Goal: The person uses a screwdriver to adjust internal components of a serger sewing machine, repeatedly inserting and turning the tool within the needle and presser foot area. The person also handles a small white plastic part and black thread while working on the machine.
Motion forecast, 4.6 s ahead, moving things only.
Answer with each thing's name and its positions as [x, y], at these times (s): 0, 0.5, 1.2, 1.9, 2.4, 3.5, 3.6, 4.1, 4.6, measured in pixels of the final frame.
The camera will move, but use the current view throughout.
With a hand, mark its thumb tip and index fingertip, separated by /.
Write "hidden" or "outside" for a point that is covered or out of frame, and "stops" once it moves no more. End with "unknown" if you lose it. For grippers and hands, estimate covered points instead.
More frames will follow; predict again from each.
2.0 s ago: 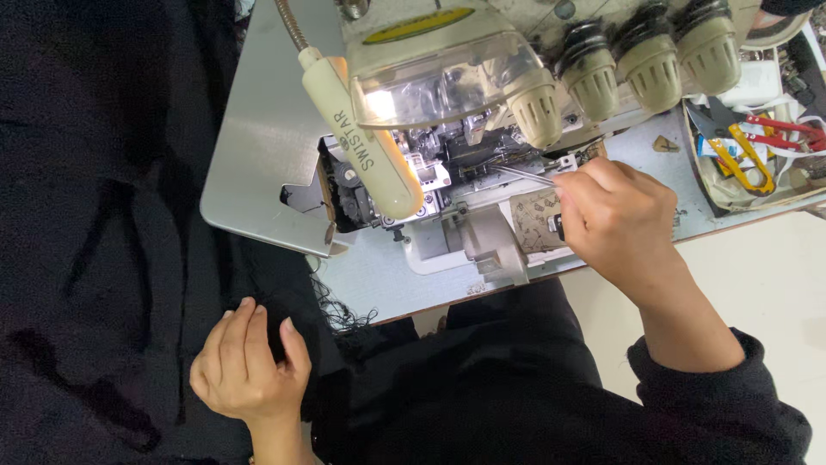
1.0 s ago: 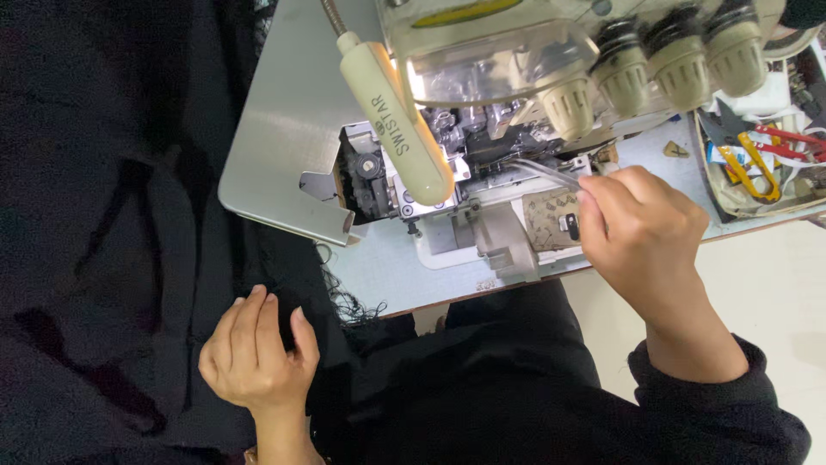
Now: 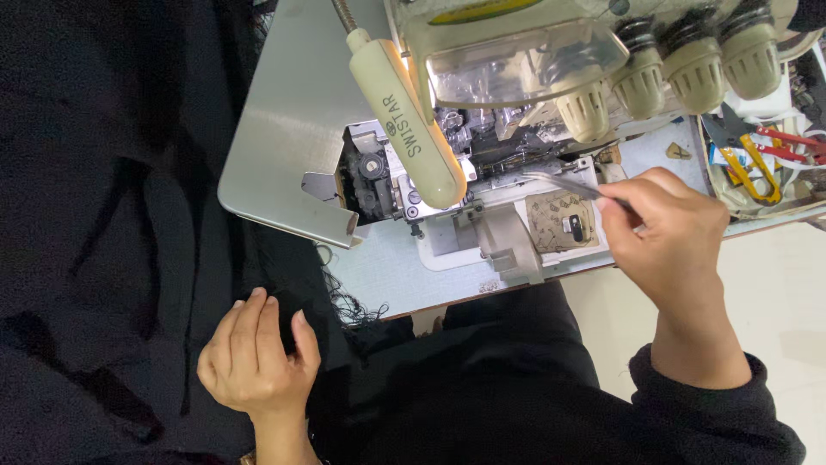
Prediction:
curved metal tweezers: [589, 191] [569, 182] [562, 181] [555, 226] [542, 193] [562, 206] [552, 219] [542, 195] [542, 201]
right hand: [609, 194]/[607, 187] [588, 188]/[589, 192] [577, 193]/[577, 190] [569, 233]/[566, 224] [569, 202]/[557, 193] [588, 214]/[577, 208] [581, 224]/[568, 214] [562, 204]/[556, 189] [559, 204]/[552, 198]

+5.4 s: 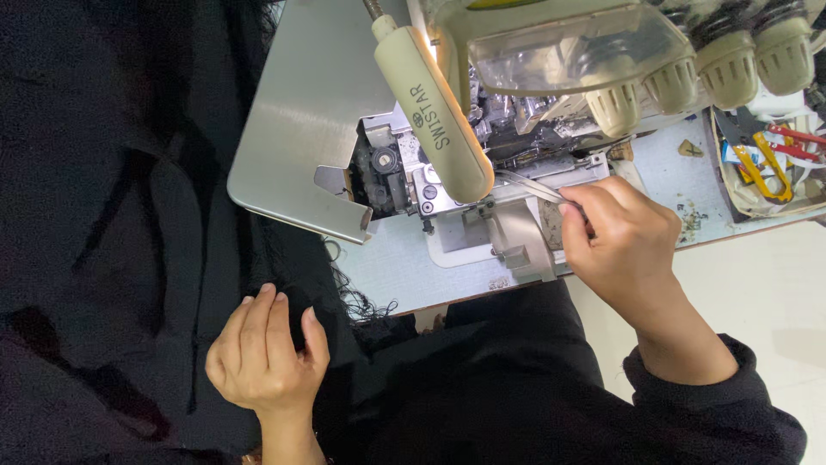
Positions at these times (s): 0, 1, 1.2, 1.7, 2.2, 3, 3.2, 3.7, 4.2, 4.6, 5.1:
curved metal tweezers: [552, 195] [556, 197] [548, 195] [555, 229] [550, 250] [623, 245] [628, 234] [613, 199] [603, 203] [616, 234] [636, 241]
left hand: [304, 303]/[279, 296] [304, 302]/[278, 296] [303, 302]/[277, 295] [301, 303]/[277, 298] [297, 311]/[278, 304] [299, 317]/[281, 309] [302, 317]/[283, 307] [300, 319]/[280, 308] [300, 321]/[282, 312] [480, 294]/[479, 268] [557, 206]/[581, 177]
right hand: [571, 204]/[567, 195] [569, 209]/[568, 195] [563, 207]/[562, 198] [568, 241]/[566, 225] [573, 263]/[567, 248] [630, 256]/[631, 237] [633, 240]/[639, 231] [623, 220]/[627, 208] [612, 212]/[613, 207] [628, 241]/[626, 238] [641, 254]/[650, 247]

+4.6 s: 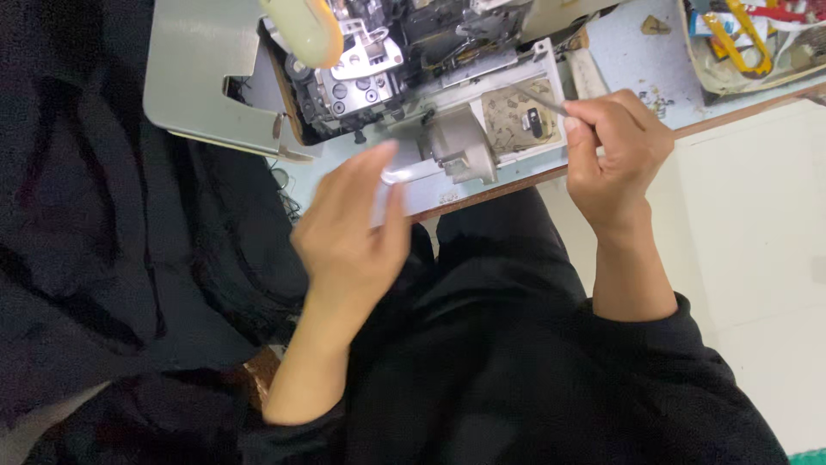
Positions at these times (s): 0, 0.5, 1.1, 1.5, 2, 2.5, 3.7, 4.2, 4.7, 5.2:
curved metal tweezers: [560, 110] [584, 114] [591, 131] [642, 173] [664, 167] [614, 164] [555, 177] [597, 124] [574, 139] [586, 121]
thin black thread: hidden [502, 65] [548, 183] [580, 187] [606, 165] [580, 231] [509, 133] [524, 122] [510, 124] [526, 119]
left hand: [394, 180]/[381, 148] [483, 83]/[500, 41] [539, 240]/[564, 219] [561, 193]/[594, 176] [552, 207]/[571, 198] [586, 300]/[598, 284] [499, 138]/[506, 133] [520, 126]/[486, 57] [505, 104]/[453, 74] [520, 123]/[476, 64]
right hand: [575, 116]/[570, 111] [593, 130]/[598, 117] [554, 124]/[533, 131] [593, 190]/[580, 197] [652, 169]/[641, 155] [590, 180]/[557, 163] [507, 161]/[509, 156] [534, 126]/[521, 129] [513, 139]/[509, 131] [531, 125]/[523, 126]

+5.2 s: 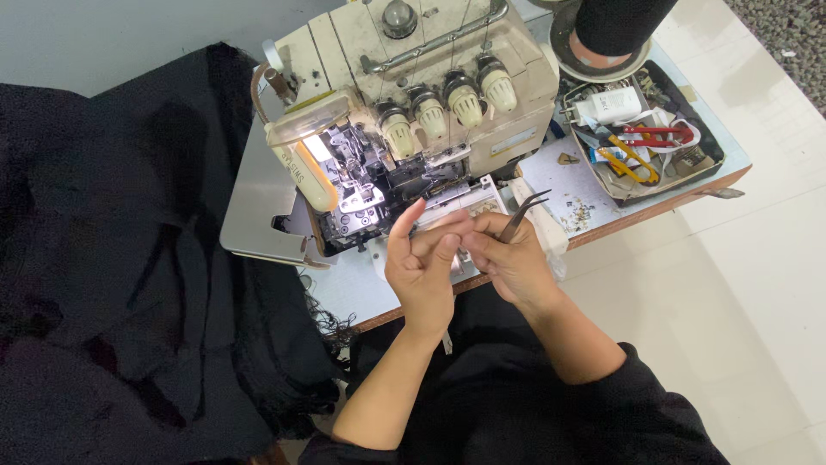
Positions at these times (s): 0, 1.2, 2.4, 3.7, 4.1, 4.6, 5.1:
curved metal tweezers: [510, 229] [477, 243] [464, 191] [452, 193] [443, 197] [455, 210] [475, 234]
thin black thread: [463, 232] [435, 221] [430, 180] [422, 184] [413, 188] [426, 206] [435, 209]
left hand: [452, 236]/[421, 203] [421, 222]/[404, 201] [349, 302]/[321, 287] [349, 303]/[323, 288] [348, 303]/[323, 289] [347, 300]/[330, 287] [416, 242]/[415, 206]
right hand: [472, 235]/[468, 236] [491, 247]/[486, 235] [477, 194]/[473, 189] [466, 195]/[458, 186] [457, 195]/[449, 189] [469, 211]/[460, 206] [484, 229]/[480, 228]

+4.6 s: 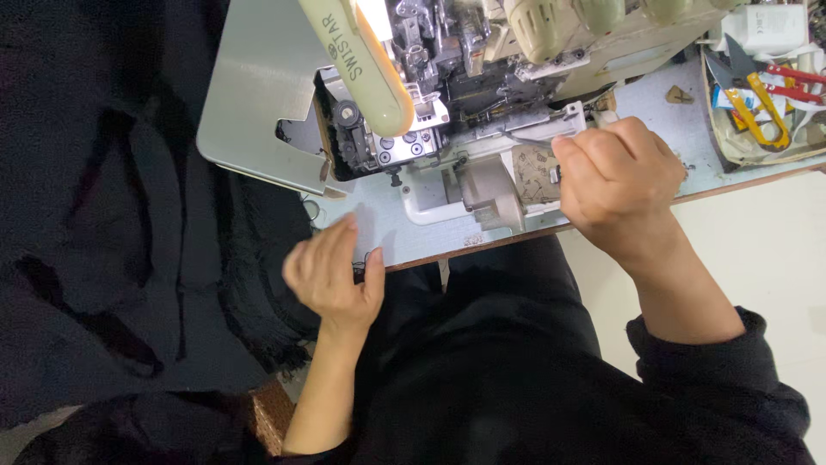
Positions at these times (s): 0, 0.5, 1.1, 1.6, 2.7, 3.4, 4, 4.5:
curved metal tweezers: [549, 145] [572, 182] [588, 264] [575, 303] hidden hidden hidden outside
thin black thread: [506, 132] [532, 140] [550, 260] [568, 252] [528, 242] [525, 242] [524, 239] [488, 258]
left hand: [379, 242]/[355, 221] [497, 183]/[520, 135] [545, 289]/[552, 281] [544, 297]/[572, 270] [526, 298]/[535, 290] [527, 299]/[537, 287] [531, 291]/[533, 285] [491, 318]/[485, 314]
right hand: [566, 148]/[560, 141] [582, 178]/[585, 177] [572, 211]/[543, 192] [546, 273]/[547, 271] outside outside outside [813, 50]/[772, 65]

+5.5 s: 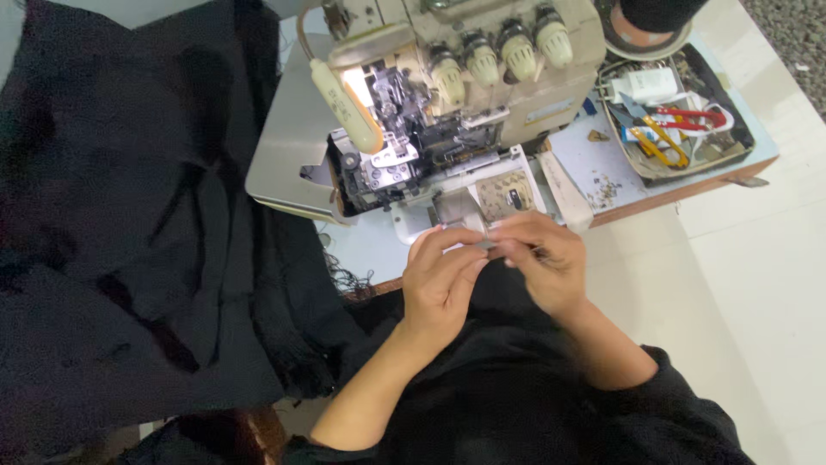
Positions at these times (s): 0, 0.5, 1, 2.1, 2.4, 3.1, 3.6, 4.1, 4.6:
curved metal tweezers: [538, 252] [489, 226] [507, 213] [507, 212] [557, 207] [485, 217] [485, 208] [498, 161] [532, 201]
thin black thread: [488, 240] [446, 218] [459, 213] [466, 210] [457, 188] [452, 198] [451, 185] [472, 151] [482, 189]
left hand: [481, 260]/[480, 253] [423, 214]/[428, 210] [438, 236]/[418, 191] [452, 208]/[421, 174] [447, 202]/[414, 176] [436, 201]/[414, 182] [418, 218]/[413, 198] [410, 252]/[382, 233] [460, 230]/[461, 205]
right hand: [505, 243]/[496, 237] [457, 232]/[455, 235] [477, 218]/[470, 221] [478, 218]/[474, 220] [521, 188]/[512, 166] [495, 223]/[494, 209] [501, 206]/[497, 204] [511, 175]/[502, 158] [542, 198]/[539, 186]

